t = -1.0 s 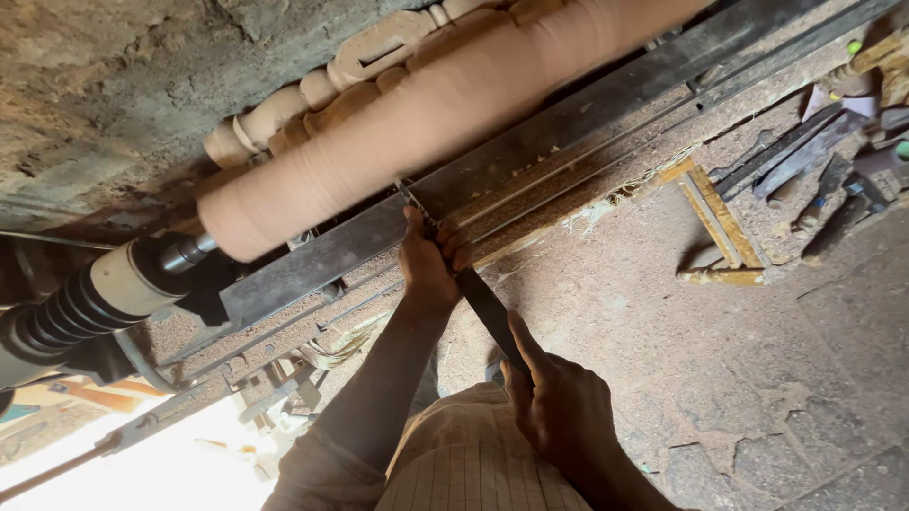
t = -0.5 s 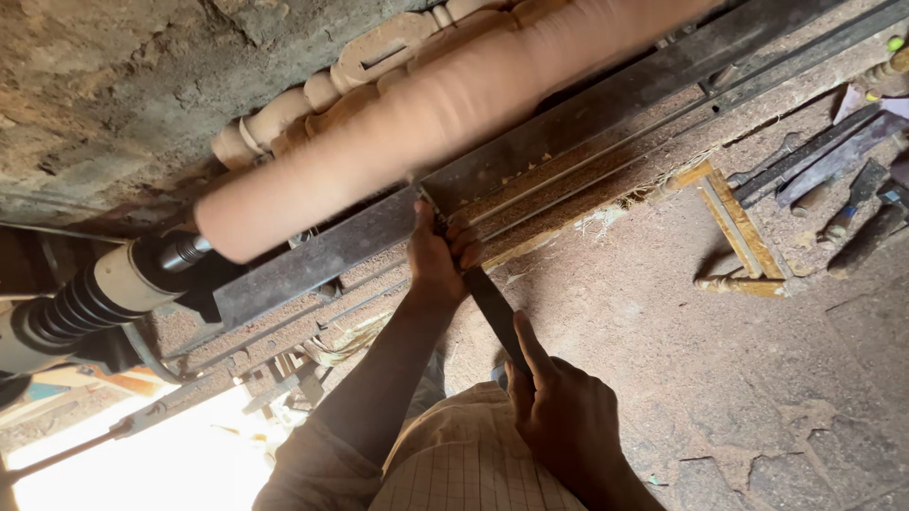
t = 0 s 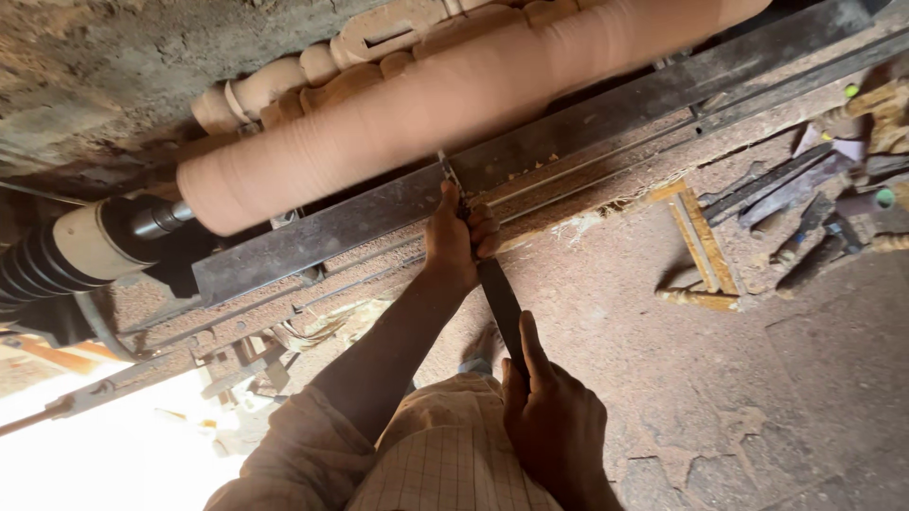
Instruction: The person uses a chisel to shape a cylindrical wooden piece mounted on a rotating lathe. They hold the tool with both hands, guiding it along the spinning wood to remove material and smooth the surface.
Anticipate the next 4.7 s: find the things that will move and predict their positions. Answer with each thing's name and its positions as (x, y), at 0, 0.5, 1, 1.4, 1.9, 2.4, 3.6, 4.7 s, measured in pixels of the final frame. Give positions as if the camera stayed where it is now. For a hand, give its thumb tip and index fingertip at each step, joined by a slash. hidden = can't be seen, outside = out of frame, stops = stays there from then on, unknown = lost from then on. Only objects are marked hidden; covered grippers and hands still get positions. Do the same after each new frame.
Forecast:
long-handled woodturning chisel: (489, 273) (496, 265) (512, 246) (485, 266) (491, 267) (499, 245) (512, 260) (505, 265)
left hand: (447, 182)/(463, 202) (448, 180)/(469, 202) (434, 182)/(468, 195) (453, 180)/(471, 200) (448, 182)/(468, 197) (424, 187)/(454, 184) (489, 203)/(490, 192) (480, 200)/(490, 187)
right hand: (509, 366)/(530, 307) (520, 359)/(542, 299) (555, 325)/(563, 267) (499, 366)/(526, 315) (508, 358)/(532, 302) (549, 321)/(551, 259) (551, 347)/(557, 298) (527, 367)/(550, 309)

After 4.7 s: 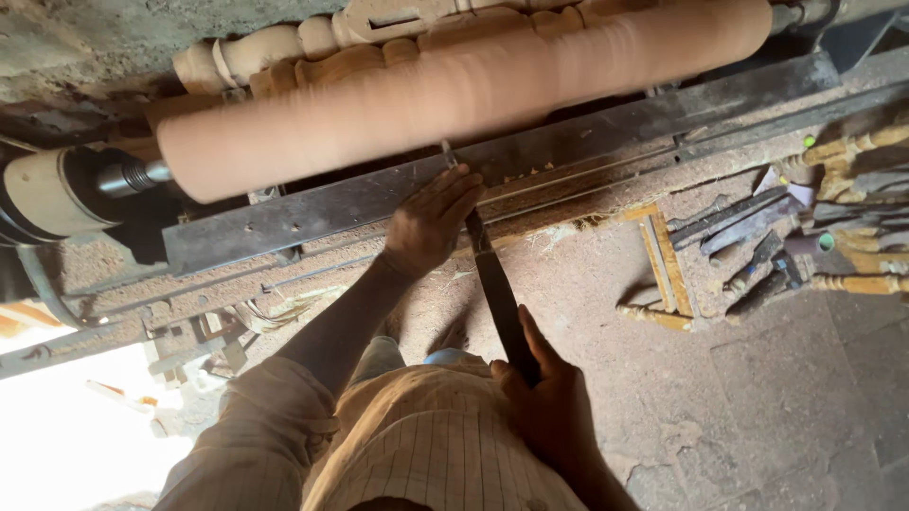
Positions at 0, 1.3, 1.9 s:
long-handled woodturning chisel: (489, 265) (513, 233) (485, 274)
left hand: (470, 199)/(481, 187) (460, 190)/(462, 180) (470, 205)/(483, 192)
right hand: (500, 368)/(527, 312) (572, 300)/(565, 252) (490, 368)/(521, 319)

